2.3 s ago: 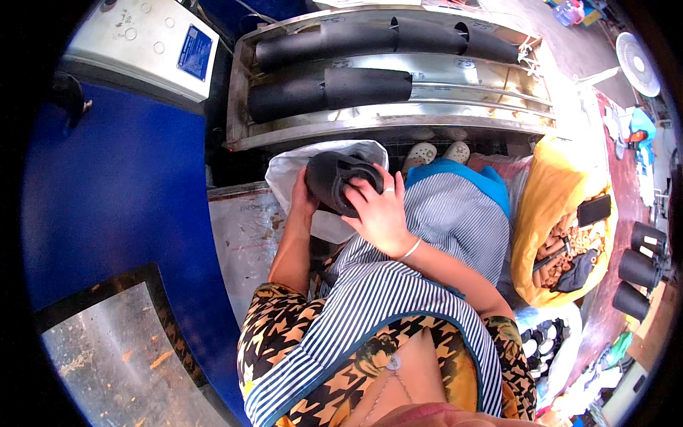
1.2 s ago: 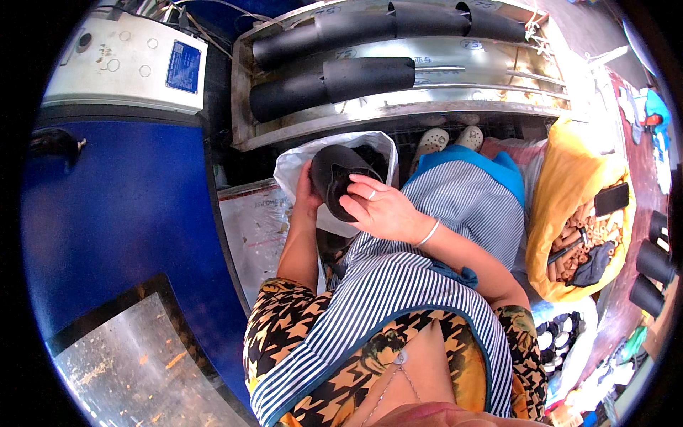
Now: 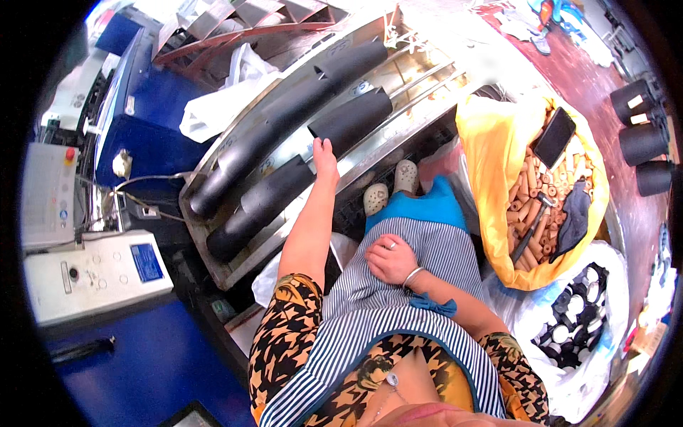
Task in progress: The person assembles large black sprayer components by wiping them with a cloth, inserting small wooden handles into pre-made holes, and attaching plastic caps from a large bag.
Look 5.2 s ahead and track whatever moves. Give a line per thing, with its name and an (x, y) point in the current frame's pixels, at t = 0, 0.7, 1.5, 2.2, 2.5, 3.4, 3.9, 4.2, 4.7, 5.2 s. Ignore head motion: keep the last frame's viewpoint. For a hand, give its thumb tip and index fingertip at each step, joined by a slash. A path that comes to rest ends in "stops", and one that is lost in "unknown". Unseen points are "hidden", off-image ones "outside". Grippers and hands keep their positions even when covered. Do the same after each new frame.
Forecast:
black plastic jug shell: (352, 120) (382, 107) stops
black plastic jug shell: (277, 190) (254, 188) (263, 179) (282, 201) (288, 196) (283, 217) (291, 208) (305, 215) (266, 223) (299, 193)
yellow and gray cloth: (574, 217) (574, 217) (574, 217) (574, 217) (573, 208) (308, 188) (313, 202) (299, 229) (330, 173) (324, 273)
left hand: (327, 137)/(325, 133) (249, 174)/(249, 158) (237, 180)/(228, 164) (249, 200)/(246, 184) (267, 180)/(253, 180) (297, 225)/(287, 182) (298, 200)/(281, 179) (281, 235)/(266, 226) (301, 294)/(288, 293) (228, 275)/(238, 252)
right hand: (372, 265)/(371, 258) (368, 263)/(368, 259) (369, 263)/(369, 259) (437, 254)/(438, 242) (574, 217)/(574, 224) (298, 187)/(306, 175) (324, 202)/(324, 190) (300, 249)/(292, 212) (316, 191)/(325, 157) (308, 268)/(302, 251)

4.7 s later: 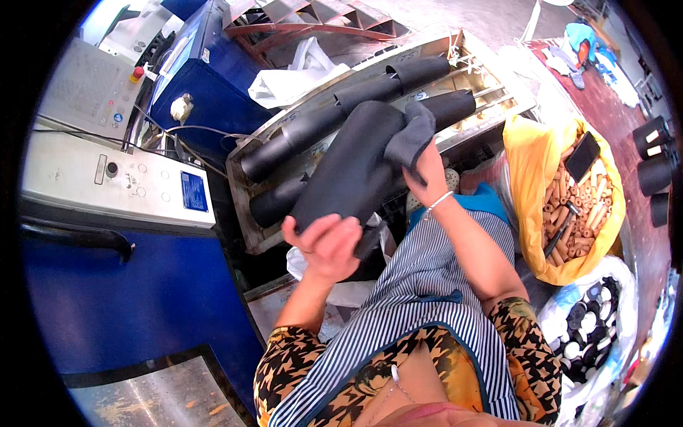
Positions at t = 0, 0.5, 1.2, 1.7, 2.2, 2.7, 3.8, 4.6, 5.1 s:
black plastic jug shell: (350, 165) (382, 151) (400, 200) (387, 171) (382, 184) (456, 249) (463, 251) (482, 256) (483, 262)
yellow and gray cloth: (411, 139) (385, 230) (426, 181) (455, 142) (447, 203) (524, 213) (605, 215) stops
small wooden handle: hidden hidden hidden hidden hidden hidden (462, 254) (445, 265) (446, 264)
left hand: (366, 238)/(357, 232) (299, 206)/(311, 191) (349, 220)/(367, 211) (326, 217)/(336, 206) (297, 221)/(306, 205) (427, 205)/(441, 224) (417, 199)/(434, 230) (429, 235)/(450, 225) (432, 242)/(447, 229)
right hand: (393, 154)/(405, 129) (366, 229)/(361, 213) (396, 173)/(389, 156) (424, 157)/(440, 135) (436, 197)/(434, 170) (534, 245)/(526, 234) (469, 265)/(474, 249) (437, 265)/(443, 265) (420, 273)/(425, 273)

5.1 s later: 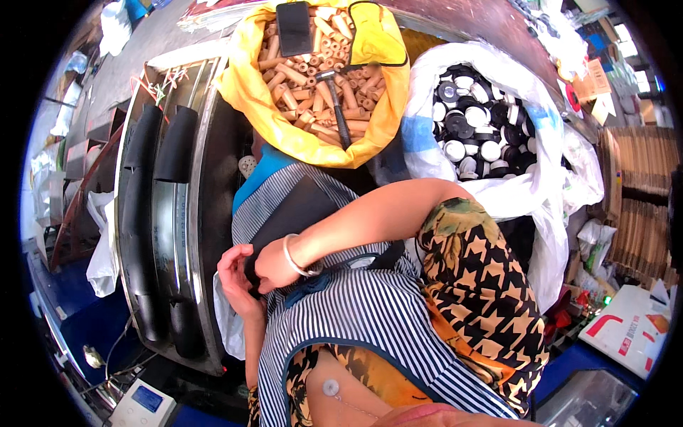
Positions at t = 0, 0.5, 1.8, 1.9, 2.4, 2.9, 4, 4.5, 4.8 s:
black plastic jug shell: (293, 222) (292, 228) (188, 248) (188, 244) (185, 243) (186, 237) (199, 192) (250, 230) (253, 236)
small wooden handle: (264, 268) (263, 268) (211, 283) (209, 280) (205, 279) (210, 274) (180, 278) (206, 255) (210, 260)
round black and white lid: hidden (483, 94) (216, 224) (221, 221) (218, 239) (213, 217) hidden hidden hidden
round black base cap: hidden hidden hidden hidden hidden hidden hidden (501, 222) (477, 222)
left hand: (220, 284)/(234, 246) (271, 276)/(249, 257) (208, 270)/(222, 252) (208, 268)/(221, 252) (208, 271)/(220, 254) (212, 261)/(220, 246) (201, 276)/(183, 267) (213, 274)/(199, 262) (215, 283)/(203, 273)
right hand: (263, 291)/(273, 281) (473, 102)/(486, 96) (252, 248)/(227, 229) (247, 241)/(225, 216) (239, 229)/(218, 250) (243, 233)/(198, 209) (326, 201)/(325, 206) (494, 227)/(496, 220) (469, 230)/(479, 223)

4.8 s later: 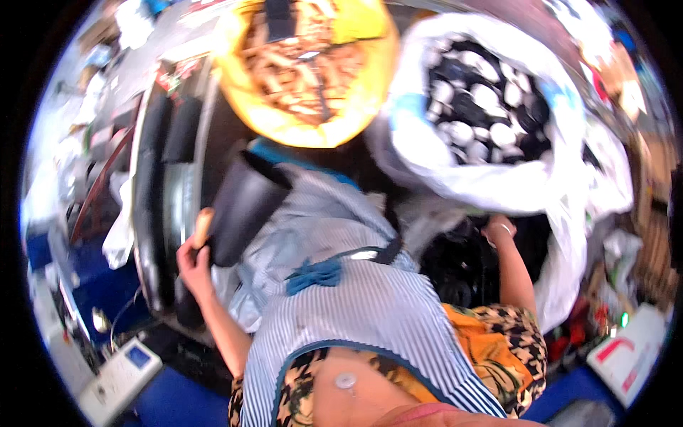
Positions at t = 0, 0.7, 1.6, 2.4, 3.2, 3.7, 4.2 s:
black plastic jug shell: (245, 208) (202, 234) (178, 222) (199, 225) (196, 242) outside outside
small wooden handle: (202, 227) (183, 240) (170, 228) (219, 257) (221, 254) outside outside
round black and white lid: hidden hidden hidden (174, 277) (161, 259) hidden outside
round black base cap: (493, 222) (240, 174) (218, 159) (262, 153) hidden hidden hidden
left hand: (204, 249)/(194, 238) (175, 269)/(175, 255) (155, 259)/(161, 241) (209, 276)/(198, 270) (222, 271)/(212, 267) (242, 179)/(235, 172) (246, 183)/(240, 178)
right hand: (483, 230)/(495, 223) (264, 193)/(248, 155) (234, 200)/(227, 143) (250, 131)/(236, 140) (227, 186)/(238, 175) outside outside

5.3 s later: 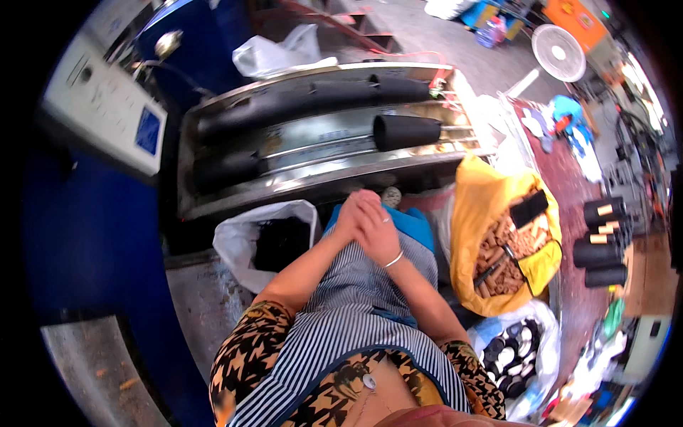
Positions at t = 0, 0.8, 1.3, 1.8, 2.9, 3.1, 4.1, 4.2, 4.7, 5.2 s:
left hand: (370, 209)/(370, 204) (339, 226)/(337, 216) (338, 226)/(337, 217) (332, 224)/(336, 218) (332, 224)/(336, 217) (333, 224)/(337, 217) (333, 224)/(337, 218) (333, 224)/(337, 218) (311, 221)/(313, 215) (220, 271)/(210, 264)
right hand: (359, 230)/(358, 212) (344, 249)/(337, 234) (344, 249)/(337, 234) (343, 249)/(337, 233) (344, 247)/(338, 233) (345, 247)/(338, 233) (344, 247)/(338, 232) (344, 247)/(338, 232) (345, 248)/(338, 233) (349, 248)/(344, 234)

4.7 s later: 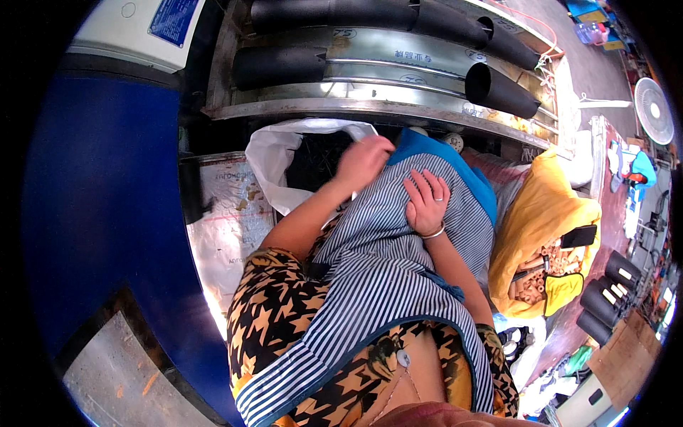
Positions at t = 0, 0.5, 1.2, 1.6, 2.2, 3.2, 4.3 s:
black plastic jug shell: hidden (252, 186) (254, 195) (260, 196) (252, 190) (331, 158) (399, 73)
left hand: (380, 153)/(384, 147) (244, 169)/(234, 159) (258, 168)/(254, 151) (272, 169)/(268, 150) (259, 189)/(253, 185) (286, 147)/(300, 141) (317, 65)/(317, 63)
right hand: (410, 199)/(408, 180) (414, 202)/(413, 183) (420, 212)/(420, 193) (420, 213)/(420, 194) (422, 213)/(423, 195) (342, 195)/(346, 165) (401, 192)/(406, 178)

